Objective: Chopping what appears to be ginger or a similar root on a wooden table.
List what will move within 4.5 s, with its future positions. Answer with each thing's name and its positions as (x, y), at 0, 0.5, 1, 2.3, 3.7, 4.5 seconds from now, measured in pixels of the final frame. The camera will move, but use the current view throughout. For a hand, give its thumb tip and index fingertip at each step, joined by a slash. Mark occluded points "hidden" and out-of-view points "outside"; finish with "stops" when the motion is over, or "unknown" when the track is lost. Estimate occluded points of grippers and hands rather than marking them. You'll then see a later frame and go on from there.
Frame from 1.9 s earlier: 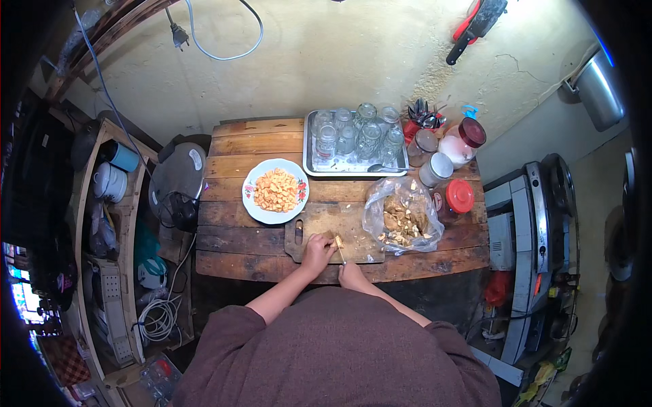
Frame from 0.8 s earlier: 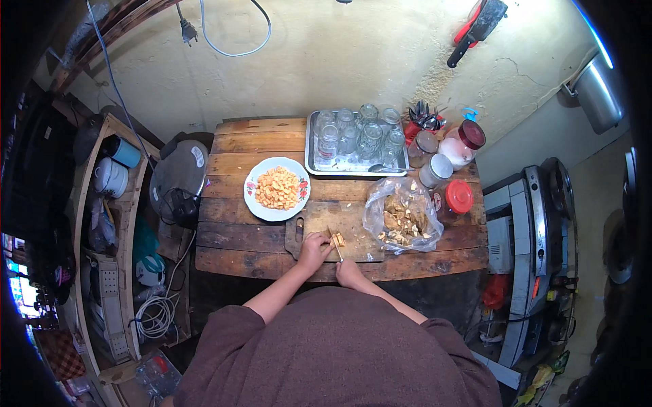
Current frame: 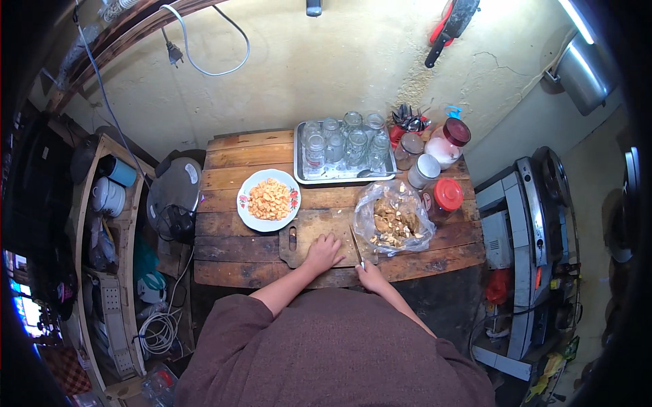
kitchen knife with white handle: (358, 248) (360, 243) (358, 241) (361, 242) (404, 250) (418, 246)
handful of chopped root pieces: (327, 246) (323, 240) (323, 243) (274, 205) hidden hidden
left hand: (342, 255)/(336, 243) (328, 229)/(322, 231) (313, 233)/(309, 218) (291, 221)/(293, 215) (375, 220)/(377, 213) (411, 229)/(415, 225)
right hand: (356, 265)/(361, 265) (359, 261)/(362, 265) (357, 258)/(360, 262) (360, 258)/(362, 263) (393, 264)/(394, 267) (413, 260)/(409, 268)

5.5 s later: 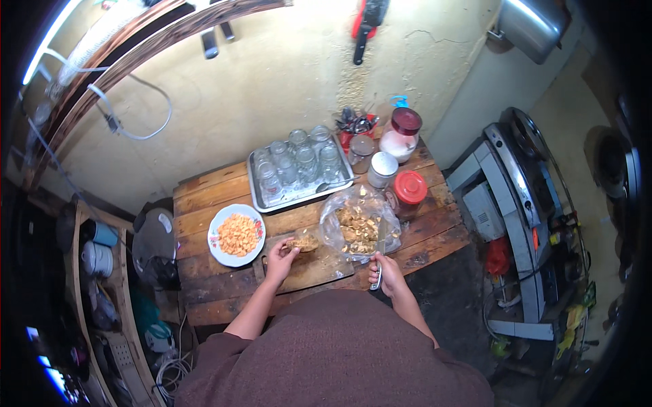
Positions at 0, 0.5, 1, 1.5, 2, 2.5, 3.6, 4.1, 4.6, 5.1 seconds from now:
kitchen knife with white handle: (380, 250) (321, 262) (319, 267) (318, 267) (318, 267) (319, 267) (325, 273) (332, 262) (308, 242) (374, 203)
large brown root: (303, 243) (300, 270) (300, 268) (303, 267) (303, 267) (304, 267) (304, 265) (302, 265) (301, 269) (287, 265)
left hand: (299, 250)/(295, 239) (295, 278)/(290, 263) (301, 275)/(296, 264) (303, 274)/(299, 262) (302, 275)/(298, 267) (300, 277)/(298, 264) (300, 274)/(297, 266) (301, 274)/(297, 262) (297, 278)/(292, 265) (288, 263)/(283, 256)
right hand: (376, 253)/(372, 261) (329, 274)/(333, 279) (327, 278)/(335, 281) (327, 279)/(336, 281) (328, 281)/(336, 282) (327, 281)/(334, 282) (330, 284)/(337, 281) (335, 276)/(343, 276) (320, 257)/(324, 253) (367, 224)/(374, 222)

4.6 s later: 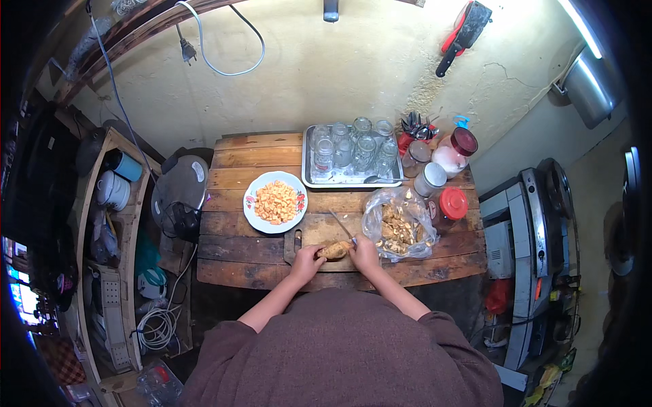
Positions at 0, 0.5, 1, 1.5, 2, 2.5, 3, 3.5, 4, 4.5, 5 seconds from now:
kitchen knife with white handle: (344, 228) (417, 208) (383, 231) (351, 248) (349, 255) (342, 248) (355, 264) (341, 232) (345, 227) (423, 206) (341, 246)
large brown root: (331, 251) (319, 244) (324, 240) (333, 248) stops
left hand: (325, 260)/(324, 246) (321, 243)/(318, 234) (328, 249)/(324, 222) (332, 256)/(331, 241) (330, 258)/(331, 244) (330, 258)/(332, 242) (331, 259)/(330, 243) (329, 260)/(325, 240) (330, 258)/(325, 238) (329, 256)/(324, 243) (328, 256)/(325, 244)
right hand: (352, 245)/(357, 242) (405, 226)/(412, 226) (374, 246)/(381, 251) (355, 261)/(359, 265) (352, 268)/(356, 272) (344, 262)/(348, 267) (359, 278)/(365, 280) (348, 249)/(356, 247) (347, 245)/(355, 241) (409, 226)/(417, 230) (348, 260)/(353, 264)

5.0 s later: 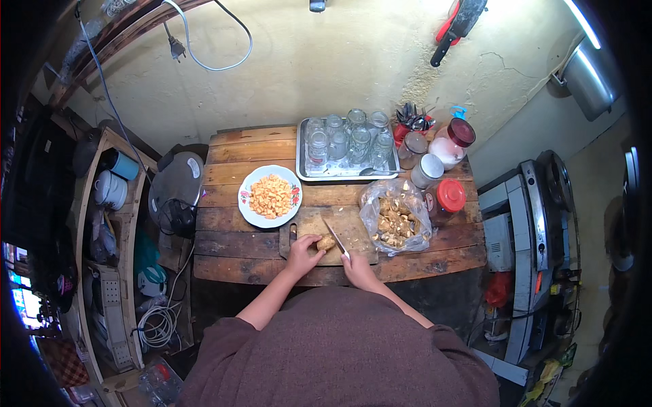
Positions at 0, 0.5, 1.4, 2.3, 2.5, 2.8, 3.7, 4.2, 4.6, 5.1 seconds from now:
kitchen knife with white handle: (337, 240) (335, 246) (334, 245) (334, 248) (335, 248) (334, 249) (335, 250) (327, 249) (339, 245) (336, 250)
large brown root: (325, 243) (325, 243) (324, 241) (319, 231) (319, 231) (319, 231) (319, 231) (319, 231) (319, 231) (308, 241)
left hand: (324, 251)/(320, 238) (324, 251)/(319, 238) (323, 251)/(320, 239) (339, 208)/(335, 201) (338, 210)/(336, 203) (334, 208)/(337, 204) (332, 214)/(336, 206) (330, 212)/(330, 203) (306, 244)/(303, 233) (311, 261)/(308, 251)
right hand: (344, 254)/(349, 257) (339, 259)/(345, 263) (338, 258)/(343, 261) (337, 260)/(342, 264) (337, 260)/(343, 264) (336, 261)/(342, 264) (339, 262)/(346, 262) (332, 260)/(339, 262) (343, 257)/(349, 259) (342, 261)/(349, 262)

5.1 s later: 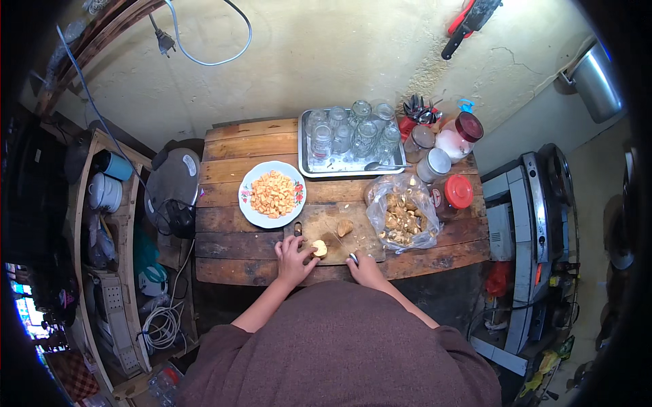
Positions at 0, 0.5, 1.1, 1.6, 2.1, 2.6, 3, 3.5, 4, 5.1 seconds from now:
kitchen knife with white handle: (342, 248) (347, 252) (342, 253) (344, 251) (343, 252) (340, 252) (341, 251) (338, 256) (336, 236) (377, 218)
large brown root: (319, 248) (320, 255) (326, 258) (329, 257) (328, 257) (328, 255) (328, 256) (328, 254) (311, 257) (320, 251)
left hand: (317, 260)/(314, 250) (320, 261)/(311, 237) (326, 256)/(318, 232) (325, 254)/(318, 232) (322, 250)/(321, 228) (323, 251)/(319, 232) (324, 251)/(319, 234) (324, 252)/(319, 235) (316, 251)/(302, 234) (308, 241)/(305, 224)
right hand: (349, 259)/(355, 259) (352, 263)/(358, 264) (348, 265)/(353, 266) (350, 263)/(355, 265) (350, 264)/(356, 266) (345, 263)/(349, 266) (348, 264)/(351, 267) (340, 269)/(344, 270) (345, 255)/(347, 253) (374, 239)/(376, 238)

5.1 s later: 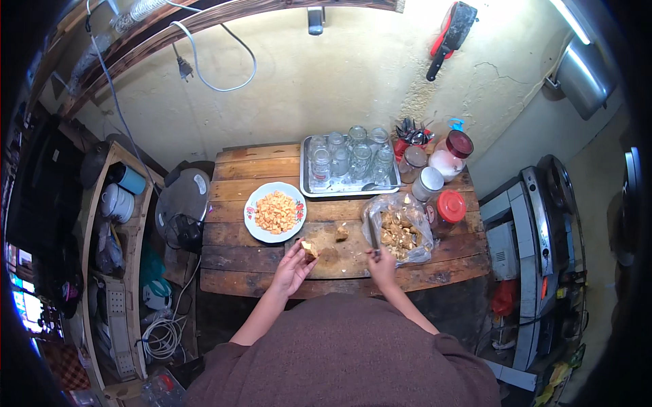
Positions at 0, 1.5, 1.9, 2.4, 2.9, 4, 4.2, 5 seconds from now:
kitchen knife with white handle: (373, 235) (407, 249) (415, 240) (405, 247) (408, 244) (408, 248) (405, 237) (416, 241)
large brown root: (309, 250) (390, 244) (391, 241) (389, 240) (391, 241) (396, 248) (405, 257) (396, 245)
left hand: (305, 253)/(304, 239) (386, 240)/(392, 237) (384, 239)/(389, 235) (384, 239)/(389, 234) (386, 238)/(391, 234) (388, 241)/(396, 238) (396, 246)/(401, 244) (388, 242)/(395, 240)
right hand: (371, 255)/(372, 254) (430, 253)/(427, 264) (435, 244)/(430, 257) (428, 248)/(426, 261) (429, 246)/(425, 259) (431, 249)/(425, 262) (429, 243)/(424, 256) (436, 247)/(431, 260)

